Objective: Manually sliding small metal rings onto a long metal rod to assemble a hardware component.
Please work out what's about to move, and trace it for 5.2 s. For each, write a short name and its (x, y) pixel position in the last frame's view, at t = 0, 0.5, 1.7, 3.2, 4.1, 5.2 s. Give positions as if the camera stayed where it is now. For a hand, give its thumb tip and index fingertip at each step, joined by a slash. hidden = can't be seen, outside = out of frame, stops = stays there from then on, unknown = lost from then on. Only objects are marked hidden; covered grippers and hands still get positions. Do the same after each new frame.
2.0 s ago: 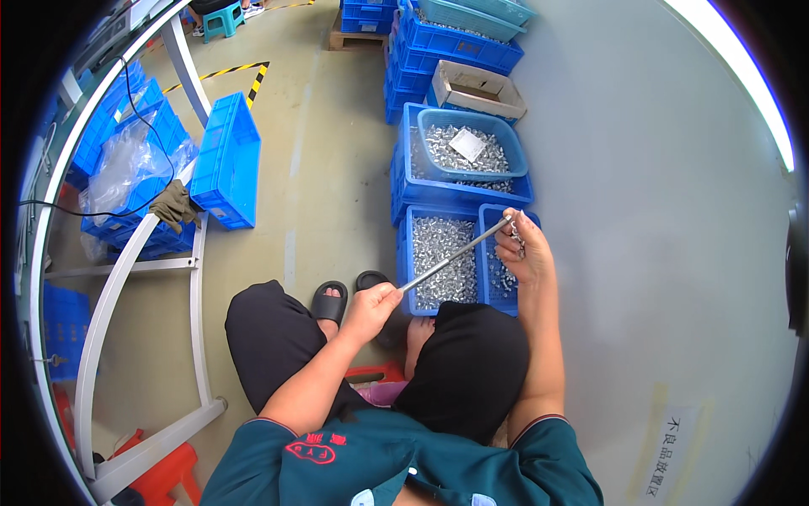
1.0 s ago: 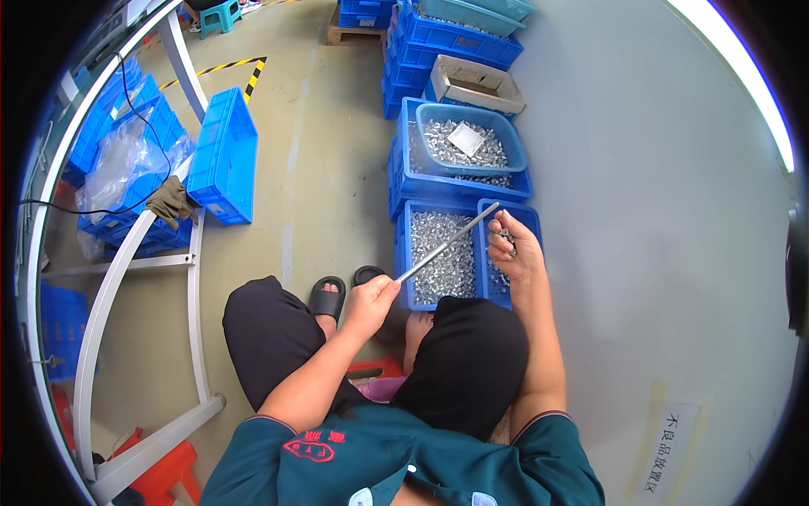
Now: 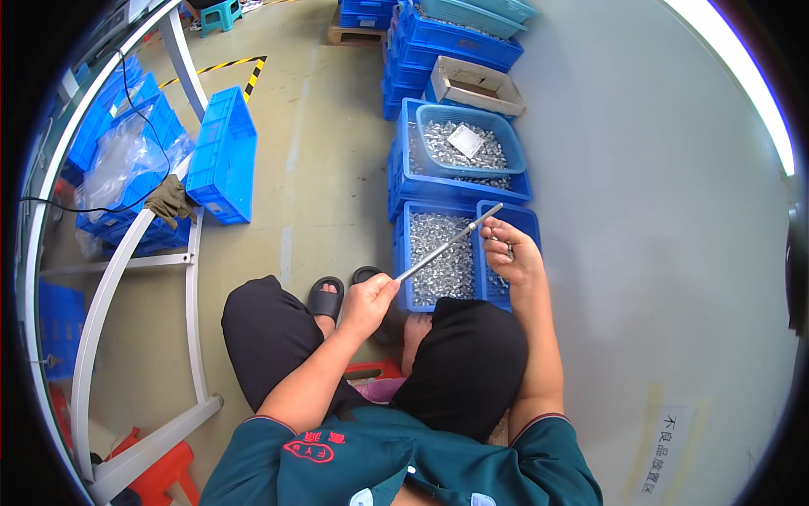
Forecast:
right hand: (497, 226)/(488, 221) (520, 207)/(511, 210) (514, 209)/(504, 210) (501, 218)/(498, 212) (500, 221)/(496, 207) (494, 216)/(487, 217)

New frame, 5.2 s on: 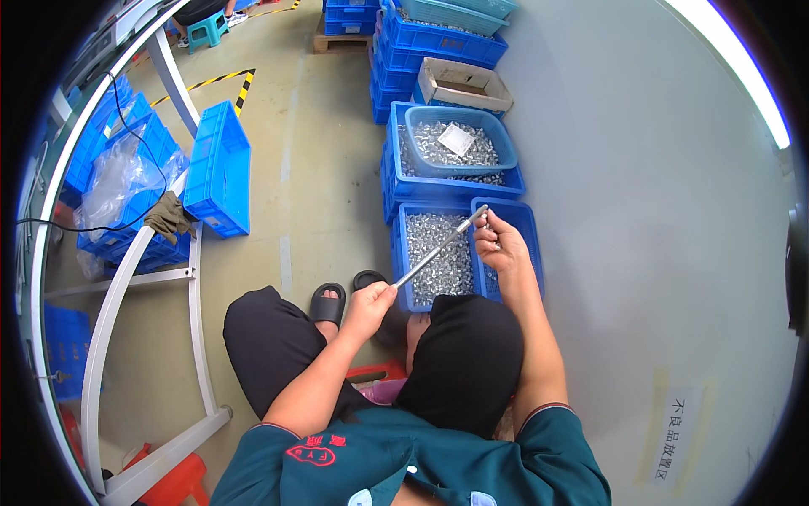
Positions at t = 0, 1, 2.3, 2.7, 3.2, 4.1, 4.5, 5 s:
right hand: (489, 212)/(482, 214) (497, 208)/(492, 209) (501, 208)/(492, 210) (492, 212)/(486, 214) (477, 219)/(466, 223) (472, 217)/(462, 219) (486, 219)/(481, 219) (485, 219)/(480, 221)

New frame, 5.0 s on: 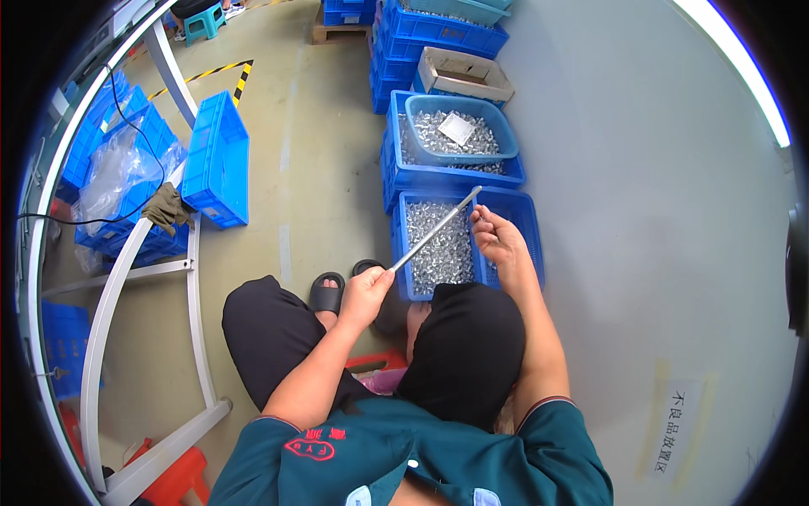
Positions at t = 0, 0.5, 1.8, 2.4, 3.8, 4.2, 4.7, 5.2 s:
long metal rod: (436, 229) (435, 233) (437, 235) (419, 253) (408, 263) (413, 273) (411, 269) (401, 262)
handful of small metal rings: (487, 225) (498, 230) (511, 225) (467, 241) (458, 251) (470, 249) (469, 242) (451, 261)
left hand: (390, 272)/(384, 288) (386, 274)/(380, 290) (390, 278)/(387, 298) (376, 288)/(372, 303) (374, 292)/(370, 306) (374, 298)/(368, 310) (372, 293)/(367, 301) (373, 288)/(369, 299)
right hand: (485, 207)/(480, 209) (493, 201)/(485, 203) (507, 204)/(498, 211) (465, 224)/(456, 225) (460, 235)/(452, 236) (466, 232)/(462, 236) (462, 228)/(461, 233) (447, 247)/(440, 243)

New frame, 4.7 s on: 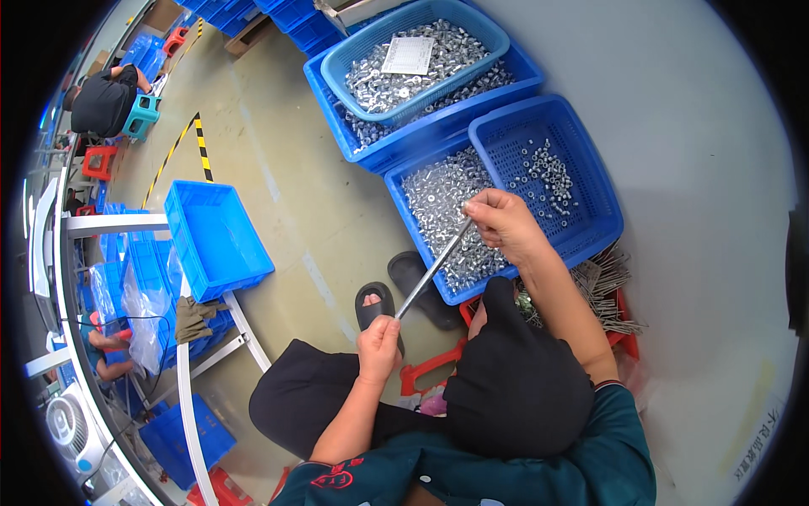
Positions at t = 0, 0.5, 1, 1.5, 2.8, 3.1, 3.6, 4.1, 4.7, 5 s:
handful of small metal rings: (485, 224) (478, 245) (487, 221) (476, 228) (468, 241) (477, 244) (480, 232) (486, 229) (471, 221) hidden
right hand: (466, 209)/(470, 214) (466, 230)/(456, 225) (483, 194)/(476, 208) (462, 205)/(460, 217) (459, 211)/(441, 223) (467, 221)/(457, 223) (477, 209)/(462, 216) (477, 212)/(477, 214) (464, 220)/(469, 224) (455, 233)/(446, 232)

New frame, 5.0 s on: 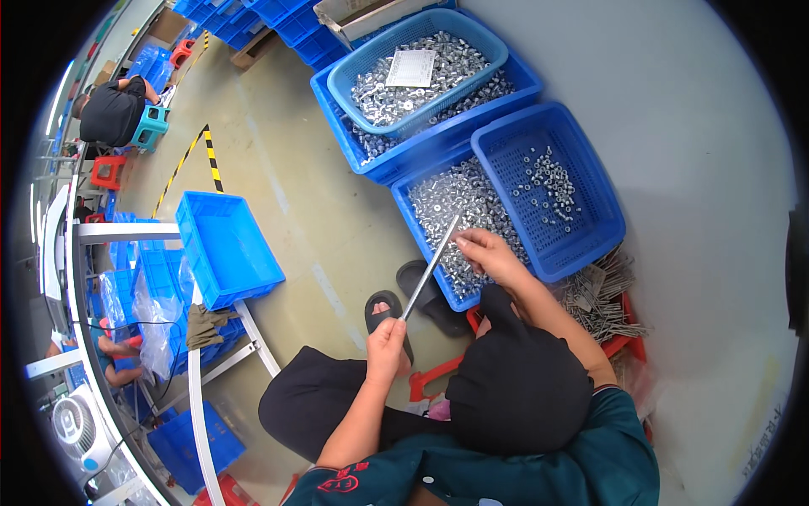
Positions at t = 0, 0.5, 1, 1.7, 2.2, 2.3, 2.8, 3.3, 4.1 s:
long metal rod: (431, 266) (469, 214) (502, 225) (412, 266) (417, 268) (422, 266) (430, 264) stops
handful of small metal rings: hidden hidden hidden hidden (455, 227) (459, 221) (473, 229) stops
left hand: (400, 322)/(403, 335) (423, 267)/(430, 291) (438, 286)/(429, 285) (386, 328)/(401, 339) (393, 326)/(406, 338) (396, 326)/(409, 338) (403, 324)/(414, 339) (405, 324)/(413, 337) (408, 322)/(412, 331)
right hand: (459, 240)/(451, 240) (483, 260)/(478, 245) (513, 226)/(510, 213) (463, 274)/(448, 251) (451, 233)/(457, 229) (452, 221)/(460, 217) (474, 204)/(467, 212) (471, 209)/(466, 215) (462, 205)/(451, 217)

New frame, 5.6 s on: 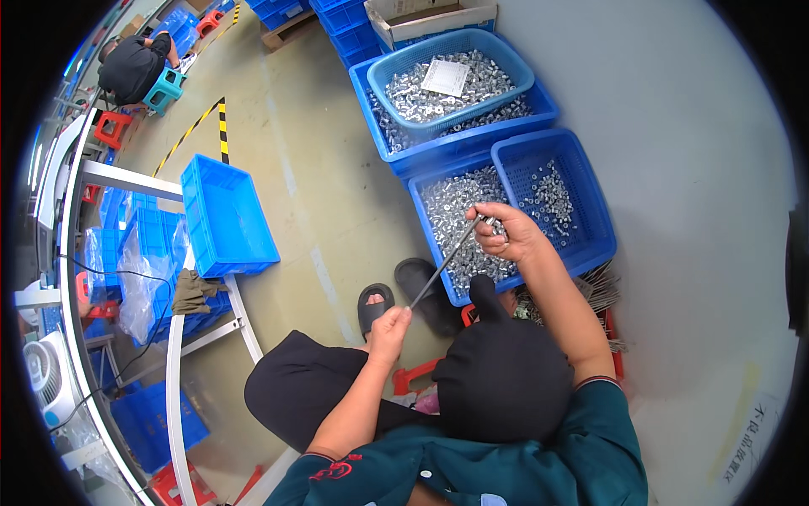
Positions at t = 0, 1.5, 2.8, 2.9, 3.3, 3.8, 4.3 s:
long metal rod: (444, 263) (452, 244) (462, 250) (460, 251) (462, 255) (460, 243) (459, 240)
handful of small metal rings: (494, 228) (505, 210) (528, 208) (528, 211) (533, 217) (522, 209) (512, 207)
left hand: (407, 310)/(405, 325) (411, 299)/(409, 311) (416, 303)/(416, 311) (416, 304)/(416, 311) (416, 304)/(414, 312) (419, 298)/(420, 313) (423, 296)/(421, 316)
right hand: (481, 206)/(471, 214) (492, 176)/(482, 190) (504, 185)/(496, 198) (503, 190)/(498, 201) (505, 194)/(504, 203) (500, 188)/(489, 192) (491, 185)/(485, 182)

